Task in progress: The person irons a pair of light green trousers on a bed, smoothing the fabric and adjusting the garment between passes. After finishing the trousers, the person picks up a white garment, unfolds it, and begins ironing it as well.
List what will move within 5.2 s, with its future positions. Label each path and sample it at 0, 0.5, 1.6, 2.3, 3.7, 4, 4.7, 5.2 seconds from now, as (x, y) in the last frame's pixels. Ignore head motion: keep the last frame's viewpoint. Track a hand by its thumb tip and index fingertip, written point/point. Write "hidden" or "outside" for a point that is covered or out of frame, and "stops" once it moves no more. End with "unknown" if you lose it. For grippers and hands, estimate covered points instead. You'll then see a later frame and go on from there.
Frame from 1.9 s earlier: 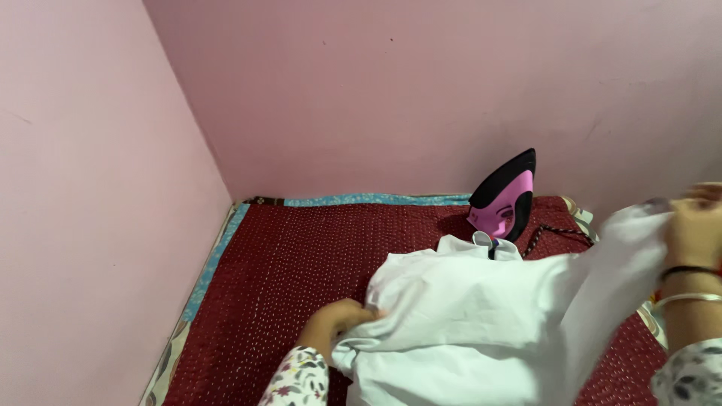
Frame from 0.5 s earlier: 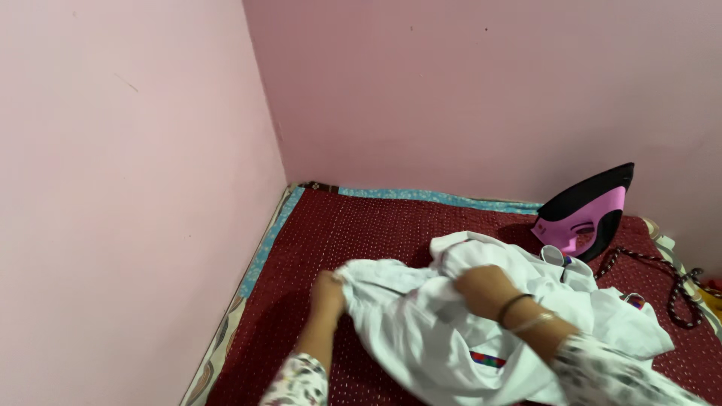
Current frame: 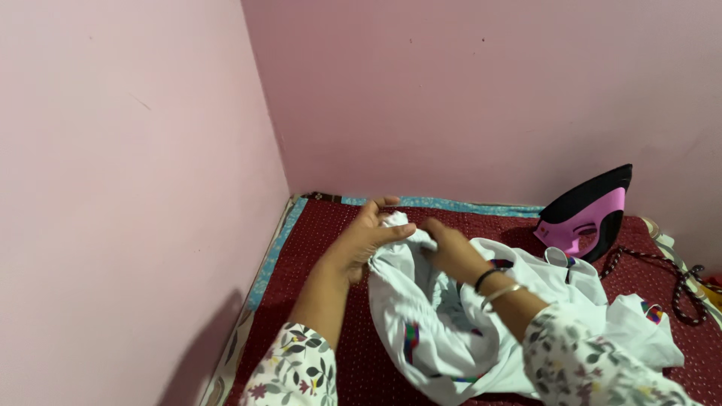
white trousers with colorful trim: (479, 321) (514, 316) (546, 304) (544, 272) (533, 226) (514, 196) (687, 177) (481, 331)
left hand: (402, 226)/(393, 206) (423, 273)/(439, 251) (454, 199)/(450, 188) (448, 209)/(439, 169) outside outside (385, 63)/(387, 37) (276, 234)/(287, 226)
right hand: (420, 256)/(422, 231) (479, 189)/(477, 202) (556, 167)/(557, 166) (632, 111)/(614, 100) (526, 130)/(531, 31) (580, 211)/(583, 200) outside outside/(555, 405)

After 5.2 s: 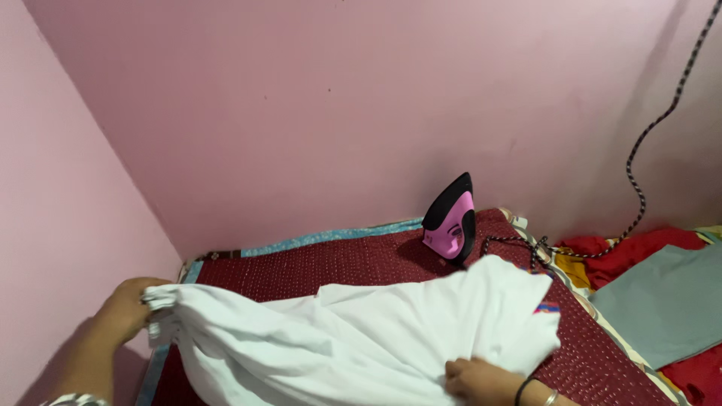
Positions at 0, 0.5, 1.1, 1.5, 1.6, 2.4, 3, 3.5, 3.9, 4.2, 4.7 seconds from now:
white trousers with colorful trim: (372, 338) (365, 357) (378, 339) stops
pink and black iron: (451, 223) (451, 223) (451, 223) (435, 207) (428, 203) (538, 302) (315, 362) (352, 354) (501, 292) (542, 255) (450, 210)
left hand: (159, 300)/(173, 288) (179, 350)/(195, 336) (319, 338)/(303, 312) (349, 351)/(329, 314) (344, 363)/(325, 328) (330, 369)/(312, 341) (253, 395)/(225, 377) (239, 401)/(215, 384) (238, 396)/(215, 380) (243, 385)/(209, 378) outside
right hand: (464, 395)/(460, 386) (527, 303)/(564, 301) (475, 262)/(498, 243) (447, 232)/(454, 226) (445, 231)/(454, 226) (520, 275)/(546, 287) (311, 365)/(336, 347) (355, 352)/(368, 339) (484, 272)/(503, 273) (534, 241)/(542, 234) (467, 222)/(465, 210)

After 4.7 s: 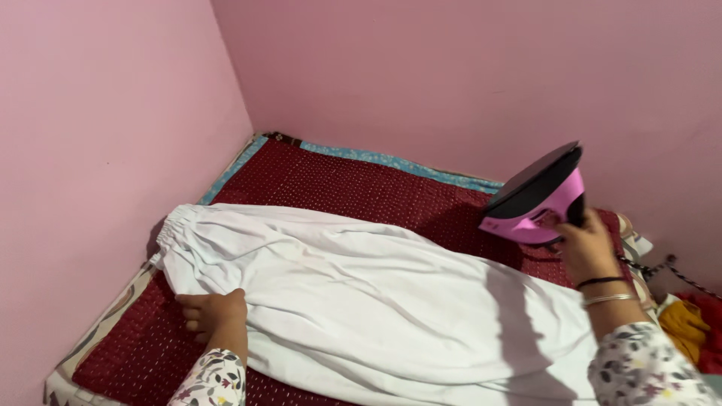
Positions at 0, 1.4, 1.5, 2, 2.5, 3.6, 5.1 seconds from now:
white trousers with colorful trim: (389, 310) (333, 312) (345, 331) (385, 297) (399, 289) stops
pink and black iron: (539, 201) (508, 224) (508, 224) (508, 224) (492, 201) (342, 315) (431, 321)
left hand: (242, 294)/(176, 302) (106, 273)/(75, 248) (87, 249)/(47, 221) (273, 214)/(255, 206) (263, 238)/(260, 218) (260, 252)/(258, 229) (338, 276)/(330, 246)
right hand: (557, 224)/(563, 207) (583, 399)/(576, 371) (635, 388)/(631, 366) (539, 291)/(581, 261) (513, 198)/(529, 179) (364, 299)/(374, 289) (455, 305)/(473, 305)

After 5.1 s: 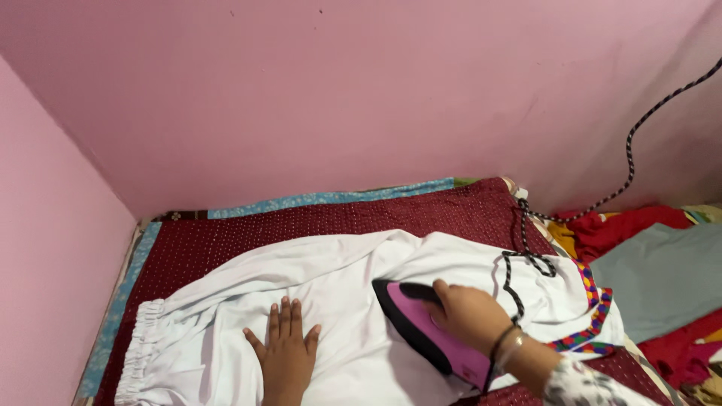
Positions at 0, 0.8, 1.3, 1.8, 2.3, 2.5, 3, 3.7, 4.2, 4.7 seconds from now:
white trousers with colorful trim: (367, 316) (367, 316) (367, 316) (383, 300) (389, 340) (399, 357) (580, 373) outside outside outside
pink and black iron: (434, 329) (515, 210) (496, 190) stops
left hand: (315, 328)/(293, 302) (286, 303)/(272, 277) (249, 272)/(244, 243) (252, 281)/(246, 262) (191, 334)/(196, 322) (193, 331)/(198, 314) (350, 305)/(356, 293) (694, 293)/(688, 294) (652, 289)/(639, 280) (657, 284)/(651, 258)
right hand: (438, 303)/(450, 295) (531, 208)/(538, 199) (507, 210)/(515, 194) (483, 268)/(504, 233) (533, 312)/(522, 289) (562, 322)/(552, 303) outside outside outside outside

